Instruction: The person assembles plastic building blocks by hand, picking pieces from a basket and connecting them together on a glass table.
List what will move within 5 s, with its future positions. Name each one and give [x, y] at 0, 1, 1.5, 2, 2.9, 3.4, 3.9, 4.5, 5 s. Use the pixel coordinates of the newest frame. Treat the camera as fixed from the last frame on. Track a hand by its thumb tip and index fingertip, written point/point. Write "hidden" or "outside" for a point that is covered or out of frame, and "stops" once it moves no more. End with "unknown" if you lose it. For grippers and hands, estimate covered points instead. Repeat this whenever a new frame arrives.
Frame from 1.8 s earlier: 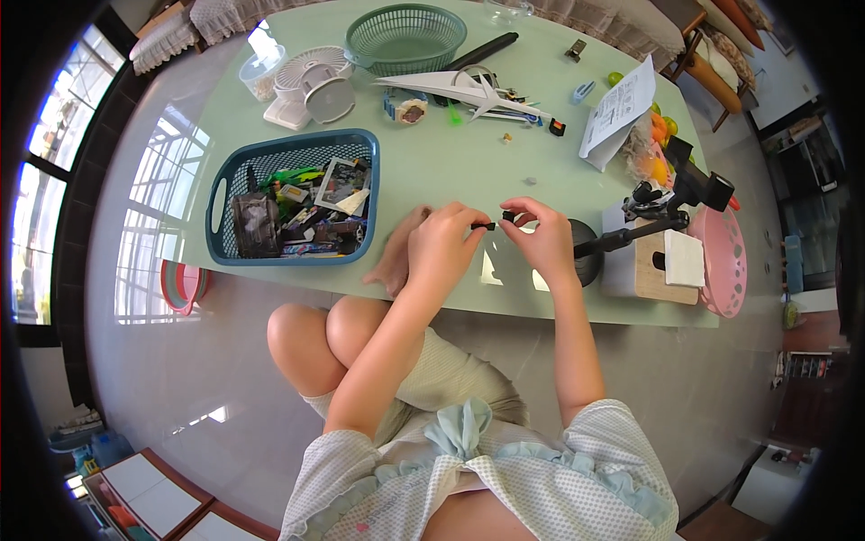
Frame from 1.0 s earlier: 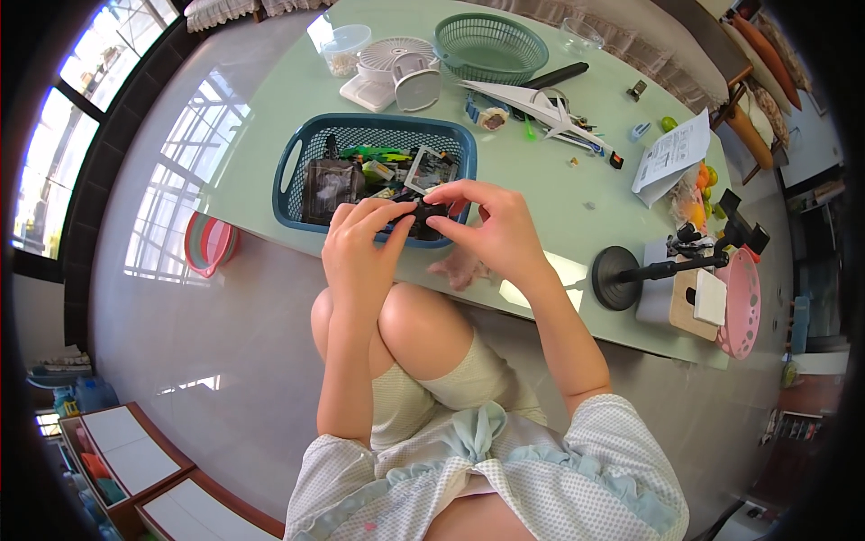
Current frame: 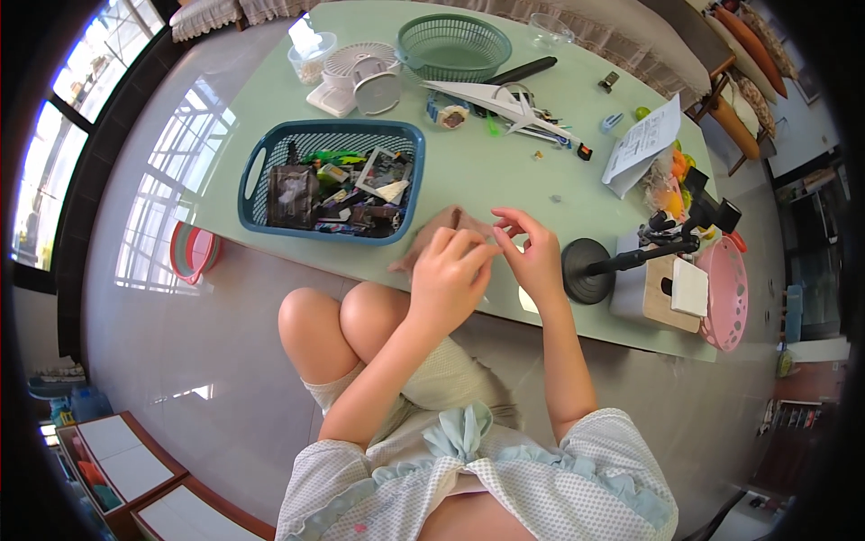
tiny orange and green block: [538, 156] [538, 156] [537, 165] [531, 206] hidden hidden hidden hidden hidden
tiny gray block: [556, 199] [556, 199] [557, 206] [537, 219] hidden hidden hidden hidden hidden
left hand: [483, 259]/[495, 250] [532, 177]/[530, 151] [530, 174]/[531, 166] [525, 213]/[526, 201] [362, 222]/[354, 198] [450, 203]/[452, 184] [458, 124]/[460, 113] [451, 107]/[455, 101] [455, 105]/[451, 97]
right hand: [498, 231]/[496, 213] [551, 209]/[555, 198] [552, 210]/[553, 207] [527, 222]/[529, 215] [387, 224]/[381, 201] [472, 193]/[468, 177] [530, 155]/[532, 145] [528, 128]/[532, 125] [540, 131]/[547, 130]

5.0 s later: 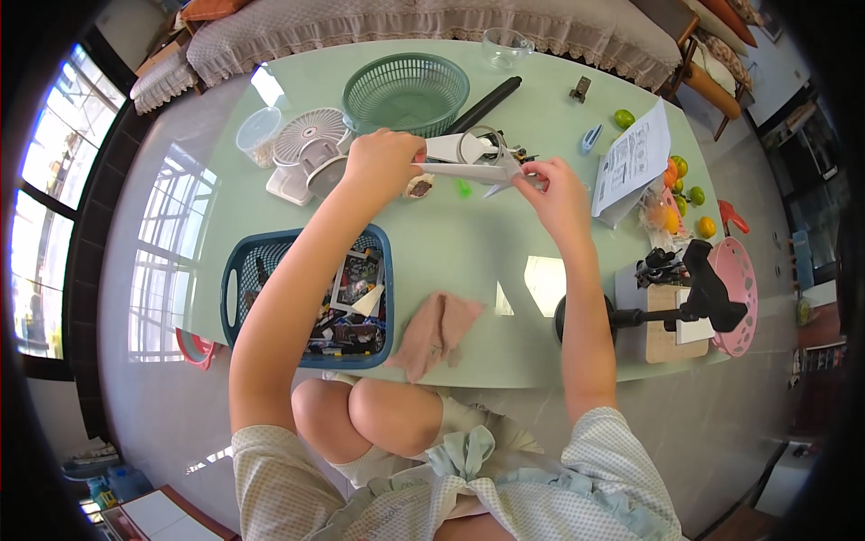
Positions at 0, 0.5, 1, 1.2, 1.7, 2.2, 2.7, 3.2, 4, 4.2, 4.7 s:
white paper sword with crossguard: [500, 173] [426, 215] [362, 201] [377, 202] [370, 208] [373, 215] [369, 232] [363, 239] stops
white paper dagger with broad blade: [457, 147] [457, 147] [457, 147] [457, 147] [457, 147] [457, 147] [457, 147] [457, 147] [440, 148] [440, 150] [470, 166]
left hand: [416, 174]/[411, 164] [326, 241]/[327, 225] [285, 242]/[286, 228] [306, 237]/[310, 218] [305, 249]/[304, 236] [299, 245]/[300, 236] [309, 249]/[309, 244] [479, 307]/[484, 290] [459, 200]/[443, 172] [455, 198]/[436, 171] [466, 179]/[452, 174]
right hand: [515, 182]/[522, 177] [485, 212]/[513, 174] [382, 209]/[385, 189] [395, 201]/[398, 194] [386, 205]/[388, 198] [395, 213]/[395, 207] [404, 245]/[413, 219] [484, 246]/[479, 227] [448, 173]/[448, 151] [447, 169]/[446, 140] [475, 181]/[477, 151]

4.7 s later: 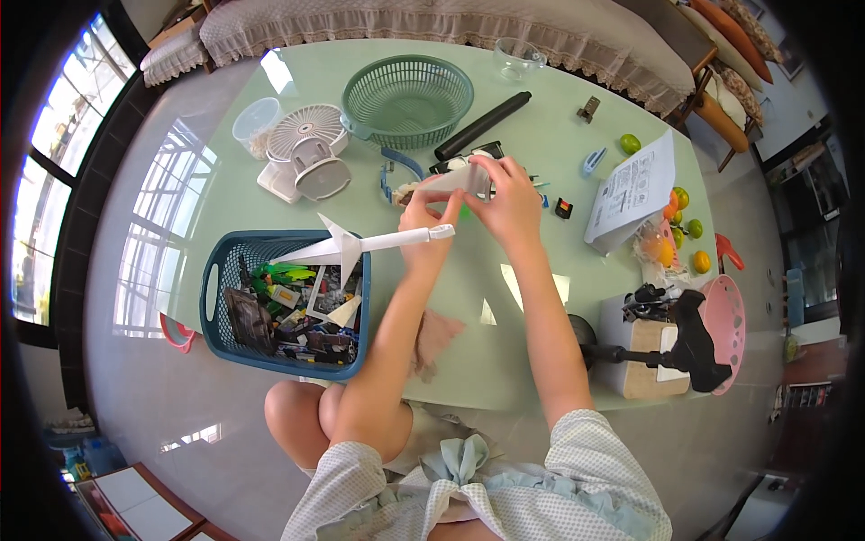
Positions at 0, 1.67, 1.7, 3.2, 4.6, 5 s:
white paper dagger with broad blade: [462, 180] [386, 314] [381, 310] [311, 250] stops
bright green plastic piece: [465, 210] [465, 210] [465, 210] [465, 210] [465, 210] [478, 224]
left hand: [457, 192]/[443, 186] [285, 323]/[277, 310] [282, 317]/[275, 300] [279, 254]/[280, 240] [474, 256]/[469, 245] [478, 250]/[466, 239]
right hand: [466, 195]/[472, 164] [481, 284]/[472, 271] [476, 281]/[467, 268] [403, 241]/[407, 210] [493, 226]/[494, 212] [481, 182]/[480, 172]

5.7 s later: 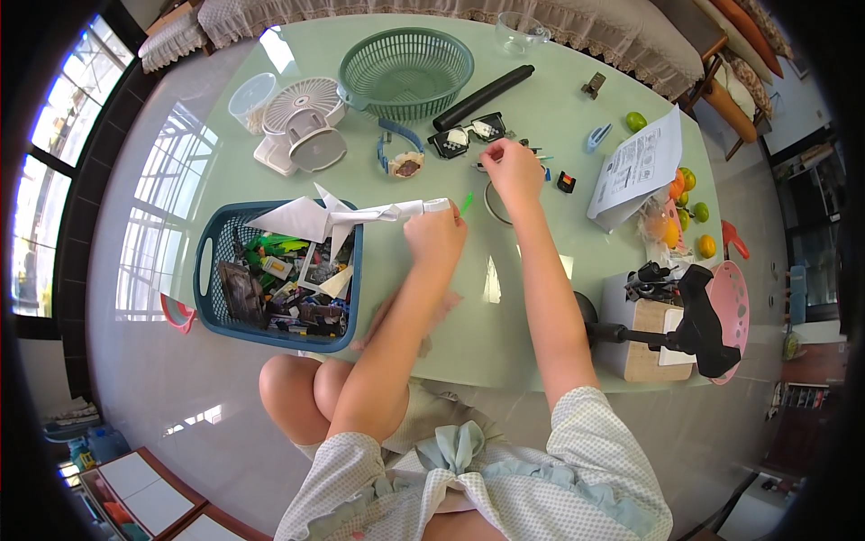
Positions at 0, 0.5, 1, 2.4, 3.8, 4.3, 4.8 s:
bright green plastic piece: [468, 203] [476, 264] [351, 310] hidden hidden hidden hidden
tiny white block: [481, 162] [492, 224] [399, 278] [607, 266] [566, 251] [554, 188] [534, 129]
left hand: [455, 224]/[451, 219] [456, 283]/[451, 276] [350, 322]/[345, 315] [488, 297]/[487, 285] [498, 266]/[501, 256] [490, 241]/[497, 214] [479, 234]/[481, 221]
right hand: [486, 159]/[489, 158] [490, 226]/[497, 225] [404, 278]/[412, 271] [513, 255]/[517, 238] [566, 253]/[567, 242] [552, 192]/[550, 184] [531, 135]/[531, 129]

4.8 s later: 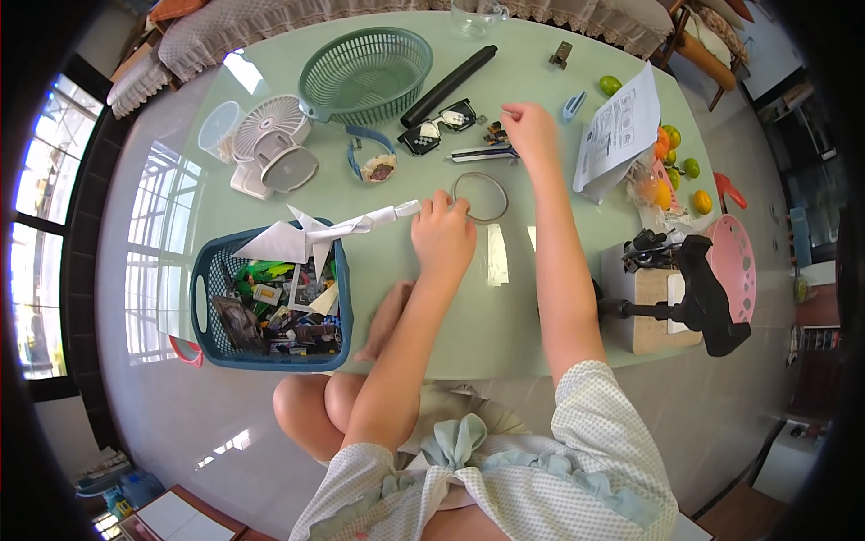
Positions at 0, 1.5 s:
thin translucent ring: [478, 197] [321, 389]
tiny white block: [504, 110] [287, 343]
left hand: [466, 226]/[466, 212] [332, 411]/[320, 402]
right hand: [504, 116]/[503, 110] [338, 283]/[342, 269]

